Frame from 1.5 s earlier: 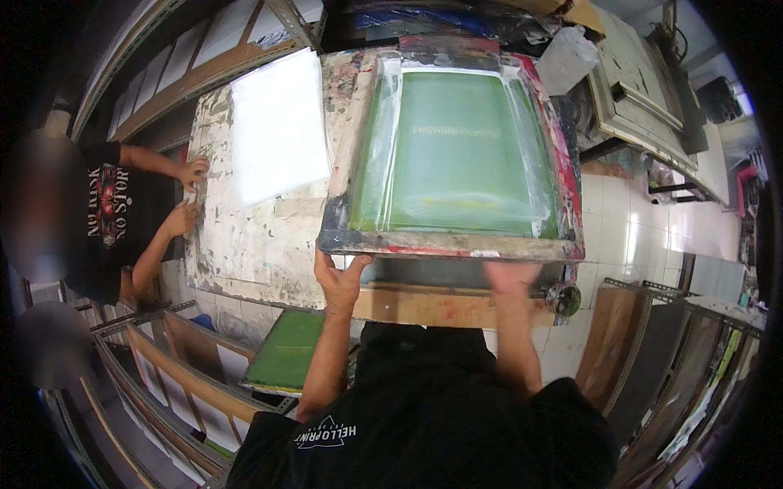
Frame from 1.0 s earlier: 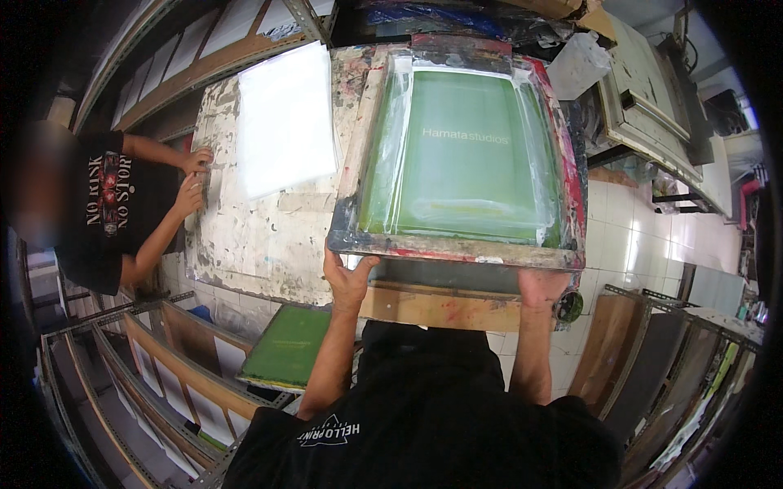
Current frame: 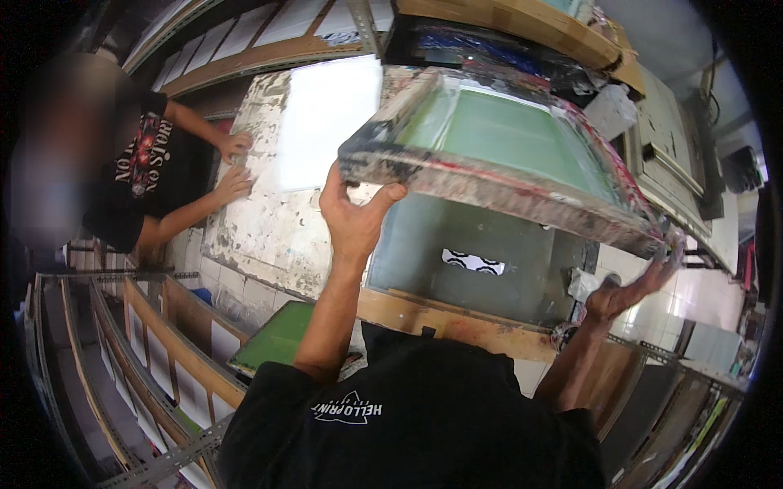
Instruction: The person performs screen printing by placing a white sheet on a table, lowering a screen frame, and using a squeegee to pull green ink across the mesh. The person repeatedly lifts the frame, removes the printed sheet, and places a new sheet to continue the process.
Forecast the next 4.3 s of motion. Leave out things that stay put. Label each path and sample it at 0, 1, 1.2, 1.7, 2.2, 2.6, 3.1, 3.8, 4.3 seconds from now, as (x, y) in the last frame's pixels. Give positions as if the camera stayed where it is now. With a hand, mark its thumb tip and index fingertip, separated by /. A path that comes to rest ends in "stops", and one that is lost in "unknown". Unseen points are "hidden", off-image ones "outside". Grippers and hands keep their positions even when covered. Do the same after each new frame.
wooden screen frame with green mesh: (504, 153) (494, 81) (504, 83) (520, 88) (515, 102) (507, 143) (484, 184) stops
dark red squeegee: (504, 77) (504, 77) (504, 77) (504, 77) (504, 77) (504, 77) (504, 77) (500, 126) (473, 251)
translucent white sheet: (328, 122) (435, 176) (475, 182) (485, 193) (486, 199) (484, 220) stops
left hand: (395, 184)/(362, 150) (455, 220)/(453, 189) (489, 229)/(494, 196) (490, 250)/(503, 216) (491, 252)/(506, 217) (424, 201)/(382, 168) (416, 282)/(386, 251) (422, 279)/(388, 244) (421, 275)/(386, 240)
right hand: (619, 277)/(666, 237) (641, 153)/(683, 117) (641, 153)/(682, 117) (641, 155)/(677, 116) (637, 170)/(675, 132) (620, 228)/(660, 189) (514, 139)/(519, 100) (508, 134)/(496, 115) (493, 262)/(477, 230)

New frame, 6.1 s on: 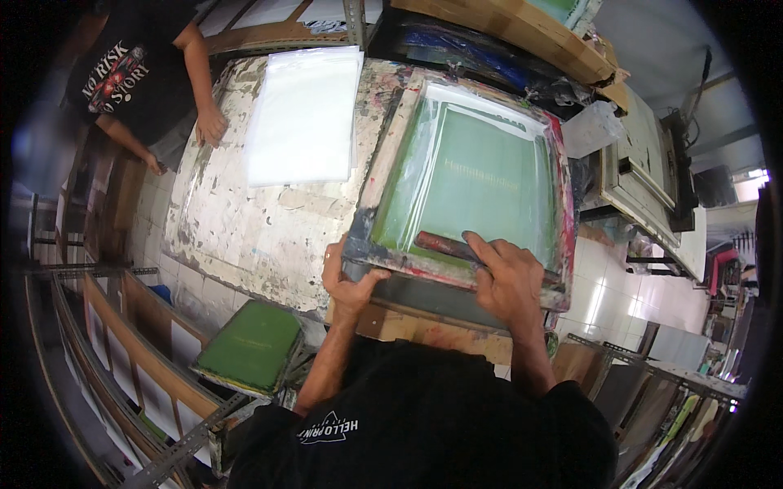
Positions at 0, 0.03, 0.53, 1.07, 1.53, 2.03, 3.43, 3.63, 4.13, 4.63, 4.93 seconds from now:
wooden screen frame with green mesh: (471, 186) (474, 187) (521, 76) (523, 42) (490, 51) (496, 51) (540, 63) (540, 64) (503, 71) (466, 191) (463, 186)
dark red squeegee: (467, 252) (470, 254) (559, 36) (570, 14) (565, 22) (557, 17) hidden hidden (592, 68) (462, 250) (463, 226)
translucent white sheet: (471, 227) (471, 227) (471, 227) (469, 185) (323, 192) (225, 228) hidden hidden hidden hidden hidden
translucent white sheet: hidden hidden hidden (325, 87) (325, 87) (325, 87) (470, 188) (469, 192) (472, 189) hidden hidden
left hand: (390, 269)/(352, 236) (390, 264)/(350, 231) (425, 117)/(412, 108) (420, 128)/(414, 130) (244, 193)/(244, 198) (341, 166)/(334, 158) (479, 254)/(496, 232) (477, 259)/(494, 238) (485, 240)/(480, 184) (383, 279)/(357, 241) (382, 279)/(357, 251)
right hand: (476, 269)/(469, 234) (477, 270)/(474, 232) (559, 69)/(572, 34) (557, 41)/(572, 24) (581, 47)/(582, 20) (572, 43)/(580, 20) (552, 35)/(577, 36) (549, 35)/(576, 36) (555, 73)/(573, 64) (457, 256)/(454, 225) (460, 244)/(456, 207)

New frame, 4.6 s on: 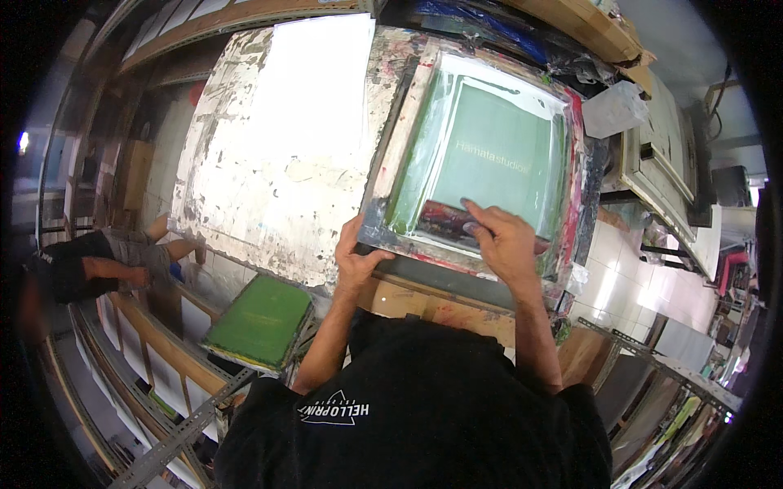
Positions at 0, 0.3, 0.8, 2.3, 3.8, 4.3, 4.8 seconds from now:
wooden screen frame with green mesh: (483, 165) (480, 160) (474, 165) (584, 57) hidden hidden (591, 54)
dark red squeegee: (477, 229) (480, 203) (510, 85) hidden hidden hidden hidden
translucent white sheet: hidden hidden hidden (485, 167) (160, 251) (160, 251) hidden
translucent white sheet: hidden hidden hidden (406, 49) (320, 78) (466, 148) (485, 166)
left hand: (394, 255)/(367, 214) (392, 254)/(367, 224) (390, 261)/(367, 227) (447, 110)/(439, 101) (352, 124)/(350, 123) (481, 217)/(495, 186) (493, 238)/(510, 210)
right hand: (471, 234)/(469, 201) (475, 220)/(472, 181) (508, 97)/(505, 64) outside unknown

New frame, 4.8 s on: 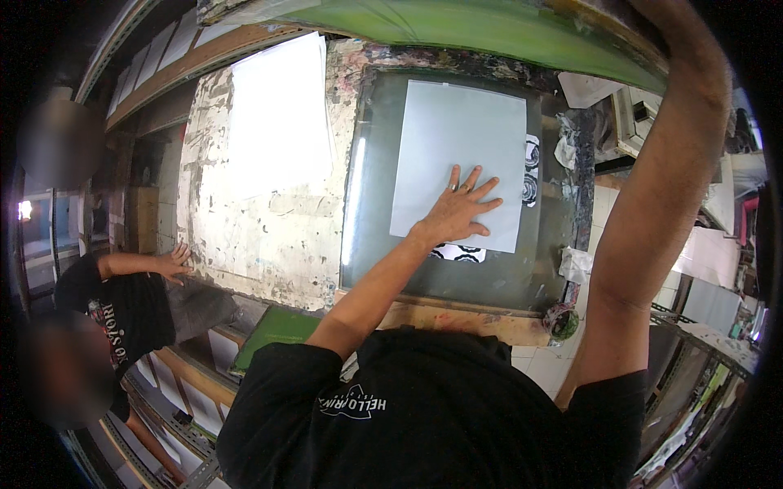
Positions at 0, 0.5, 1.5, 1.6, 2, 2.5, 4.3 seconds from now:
wooden screen frame with green mesh: (502, 27) (478, 29) (455, 162) (453, 159) (450, 171) (455, 165) hidden
dark red squeegee: hidden hidden (471, 145) (478, 122) (472, 62) (472, 187) hidden
translucent white sheet: (461, 165) (460, 167) hidden hidden hidden hidden (287, 219)
left hand: (485, 236)/(499, 204) (494, 229)/(494, 173) (386, 275)/(356, 245) (387, 276)/(356, 245) (388, 278)/(356, 246) (382, 272)/(345, 243) (224, 233)/(224, 236)
right hand: outside outside (472, 163)/(463, 124) (474, 140)/(465, 101) (477, 72)/(467, 44) (476, 196)/(455, 168) unknown

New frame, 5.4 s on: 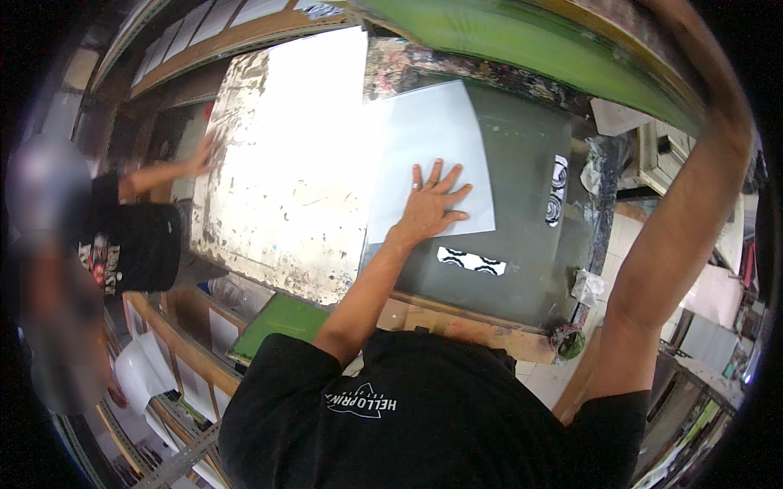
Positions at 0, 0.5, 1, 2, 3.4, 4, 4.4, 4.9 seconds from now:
wooden screen frame with green mesh: hidden (570, 52) (564, 52) (490, 175) (490, 171) (521, 20) (543, 9) (535, 14)
dark red squeegee: hidden hidden hidden (488, 240) (504, 247) (632, 0) outside hidden
translucent white sheet: (428, 161) (492, 175) (493, 177) hidden hidden (506, 179) (510, 167) (478, 161)
left hand: (467, 218)/(470, 188) (510, 248)/(525, 223) (512, 253)/(527, 226) (406, 270)/(380, 237) (402, 267)/(362, 234) (454, 109)/(430, 91) (463, 123)/(446, 109) (423, 109)/(418, 111)

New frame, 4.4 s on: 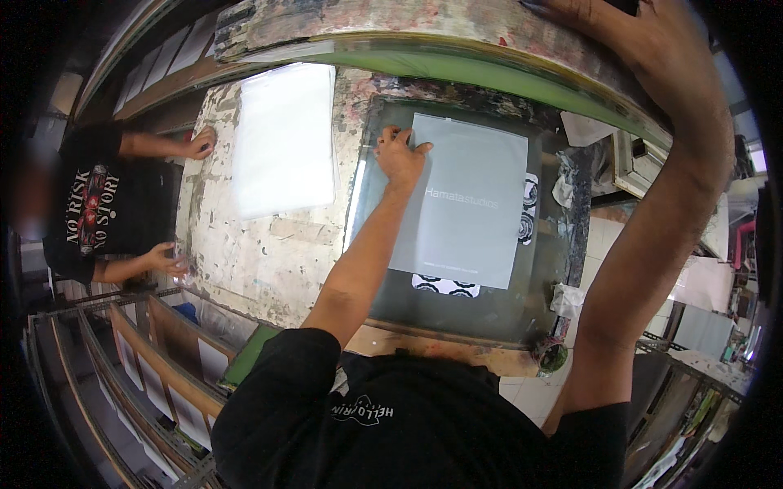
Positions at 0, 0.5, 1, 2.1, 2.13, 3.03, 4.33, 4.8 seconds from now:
wooden screen frame with green mesh: (471, 43) (465, 48) (469, 57) (471, 62) (474, 66) (473, 77) (454, 198) (451, 203)
dark red squeegee: outside outside outside hidden hidden hidden (468, 198) (477, 100)
translucent white sheet: (461, 199) (411, 212) (277, 238) (120, 377) (120, 377) hidden hidden hidden
translucent white sheet: hidden (261, 143) (261, 143) (378, 200) (388, 200) (455, 209) hidden hidden
left hand: (427, 148)/(410, 136) (386, 140)/(381, 142) (223, 244)/(222, 248) (436, 242)/(436, 210) (445, 243)/(448, 211) (488, 273)/(502, 243) (379, 302)/(354, 273) (377, 305)/(353, 277)
right hand: outside (500, 2)/outside (567, 11)/outside (509, 9)/outside (500, 9)/outside (496, 24)/outside (468, 213)/(456, 177) (480, 112)/(468, 81)

